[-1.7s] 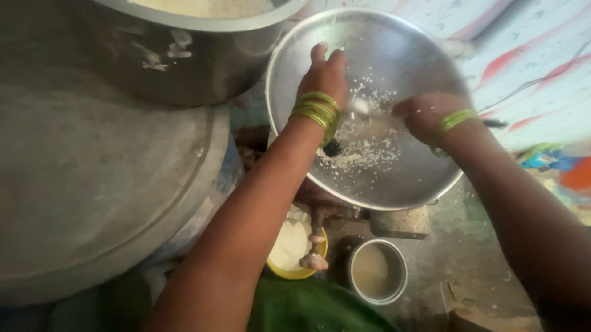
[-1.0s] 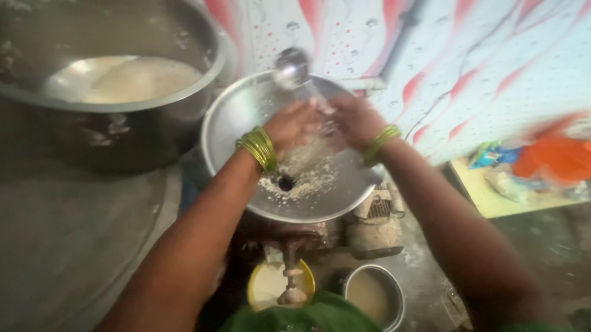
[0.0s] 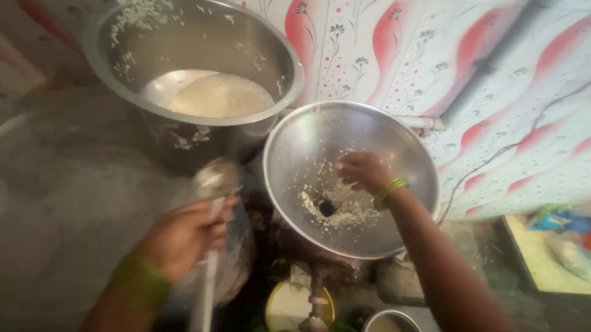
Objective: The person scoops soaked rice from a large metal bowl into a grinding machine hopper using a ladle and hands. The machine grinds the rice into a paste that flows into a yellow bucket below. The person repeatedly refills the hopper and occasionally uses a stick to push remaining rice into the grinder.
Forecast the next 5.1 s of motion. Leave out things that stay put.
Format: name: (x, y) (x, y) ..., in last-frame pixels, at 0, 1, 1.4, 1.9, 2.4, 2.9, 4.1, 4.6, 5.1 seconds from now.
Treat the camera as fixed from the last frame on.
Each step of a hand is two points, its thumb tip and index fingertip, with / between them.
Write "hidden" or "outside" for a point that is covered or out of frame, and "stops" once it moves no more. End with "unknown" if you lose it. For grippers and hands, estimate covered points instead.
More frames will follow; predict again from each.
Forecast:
steel ladle: (213, 231) (150, 202) stops
large metal bowl of soaked rice: (194, 83) (177, 32) (194, 21) (200, 50) (183, 36) (182, 31) (183, 48) (185, 47) (203, 44)
left hand: (214, 206)/(230, 204) (132, 64)/(126, 23) (126, 41)/outside (140, 34)/outside outside (138, 31)/outside (133, 65)/(125, 24) (130, 64)/(119, 19) (148, 36)/outside
right hand: (336, 167)/(334, 170) (281, 98)/(285, 92) (280, 112)/(286, 109) (283, 32)/(287, 27) outside (237, 108)/(238, 84) (270, 119)/(278, 112) (298, 93)/(295, 81) (306, 84)/(311, 79)

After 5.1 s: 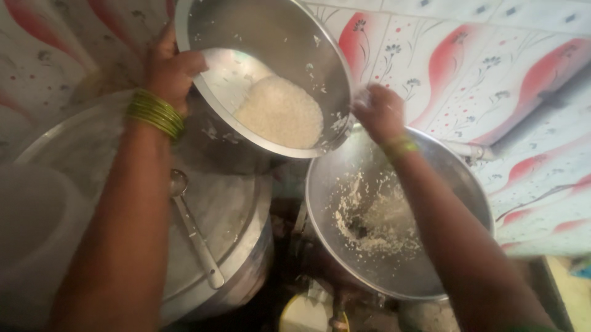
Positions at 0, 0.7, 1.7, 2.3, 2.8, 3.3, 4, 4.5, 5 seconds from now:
large metal bowl of soaked rice: (263, 78) (256, 79) (257, 75) (270, 102) (272, 122) (264, 126) (254, 88) (251, 69) (252, 62)
left hand: (204, 60)/(205, 20) (332, 159)/(319, 143) (335, 163)/(331, 136) (329, 175)/(331, 136) (330, 171)/(331, 134) (331, 178)/(330, 135) (336, 189)/(330, 167) (336, 188)/(335, 152) (337, 187)/(338, 146)
right hand: (352, 108)/(357, 103) (313, 115)/(309, 114) (288, 143)/(282, 135) (328, 115)/(328, 109) (387, 177)/(391, 178) (396, 190)/(399, 183) (335, 123)/(333, 115) (283, 143)/(288, 121) (274, 145)/(269, 128)

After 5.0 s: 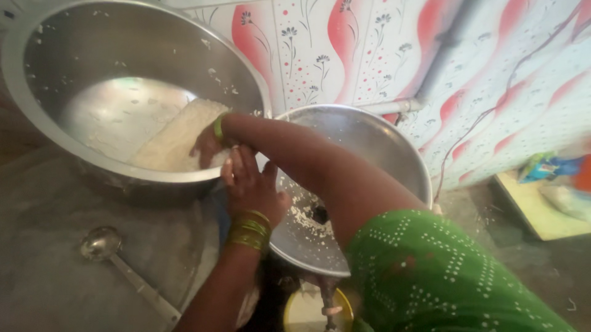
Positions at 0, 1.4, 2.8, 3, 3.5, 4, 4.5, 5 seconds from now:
steel ladle: (129, 274) (129, 274) (129, 274) (129, 274) (129, 274) (129, 274) (117, 262) (229, 101)
large metal bowl of soaked rice: (139, 101) (160, 113) (154, 123) (163, 127) (134, 129) stops
left hand: (280, 192)/(266, 153) (260, 156)/(257, 156) (264, 165)/(256, 152) (263, 156)/(253, 145) (277, 149)/(276, 130) (220, 236)/(209, 222) (130, 245)/(118, 243) (309, 227)/(288, 196)
right hand: (206, 170)/(198, 154) (355, 182)/(340, 182) (347, 182)/(349, 178) (346, 180)/(347, 179) (347, 157)/(341, 156) (171, 86)/(179, 76) (152, 275)/(136, 248) (227, 107)/(231, 101)

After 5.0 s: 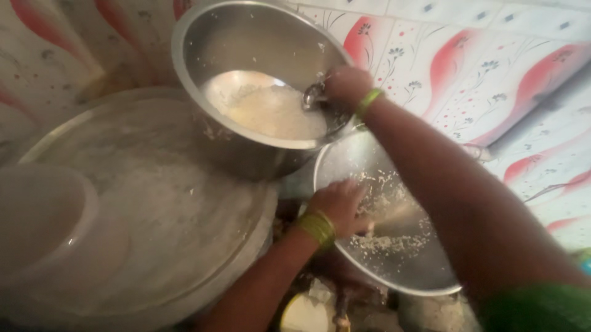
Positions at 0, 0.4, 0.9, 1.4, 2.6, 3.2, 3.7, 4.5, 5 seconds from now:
steel ladle: (328, 94) (282, 101) (408, 107) (479, 209) (344, 68) (314, 119) (300, 122) (453, 149) (415, 102)
left hand: (369, 229)/(355, 195) (366, 226)/(353, 203) (344, 207)/(345, 182) (346, 216)/(341, 209) (361, 172)/(348, 123) (364, 173)/(349, 116) (364, 177)/(360, 120) (359, 179)/(364, 134) (355, 163)/(359, 150)
right hand: (323, 99)/(327, 94) (293, 107)/(298, 110) (420, 109)/(408, 106) (503, 237)/(495, 216) (345, 71)/(340, 67) (308, 104)/(308, 105) (303, 123)/(294, 128) (498, 159)/(483, 162) (464, 117)/(458, 113)

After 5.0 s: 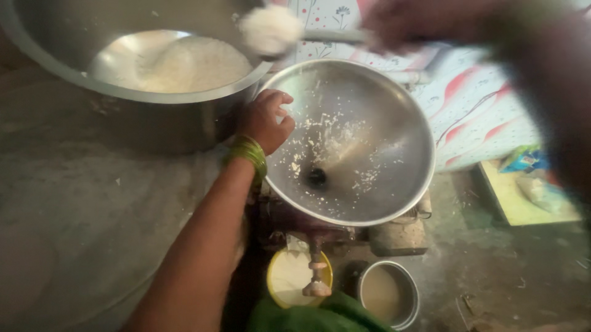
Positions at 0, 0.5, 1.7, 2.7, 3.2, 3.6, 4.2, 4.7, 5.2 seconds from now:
grinder locking lever: (318, 266) (318, 266) hidden (322, 253) (321, 252) (326, 254) (333, 253) hidden hidden
left hand: (289, 118)/(291, 102) (292, 137)/(290, 117) (324, 259)/(322, 254) (330, 256)/(326, 255) (331, 256)/(329, 254) (339, 256)/(338, 255) (340, 256)/(345, 247) (420, 244)/(431, 233) (468, 121)/(464, 69)
right hand: (380, 42)/(376, 39) (258, 19)/(260, 19) (324, 276)/(312, 269) (312, 276)/(320, 270) (305, 277)/(327, 269) (333, 274)/(317, 271) (327, 279)/(324, 273) (333, 278)/(342, 260) (566, 187)/outside

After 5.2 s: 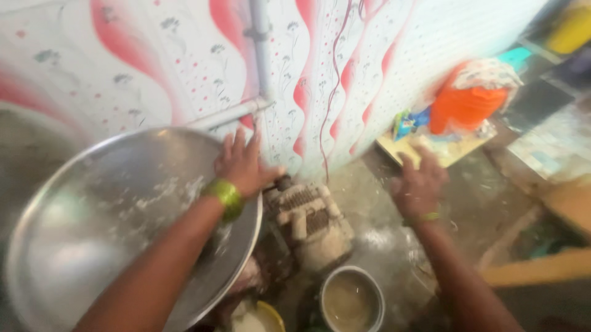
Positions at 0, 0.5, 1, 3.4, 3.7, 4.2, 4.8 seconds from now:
left hand: (281, 174)/(257, 134) (283, 187)/(252, 161) (280, 182)/(250, 164) (296, 198)/(270, 171) (302, 220)/(288, 198) outside outside
right hand: (394, 185)/(400, 157) outside outside outside (333, 156)/(336, 139) outside outside

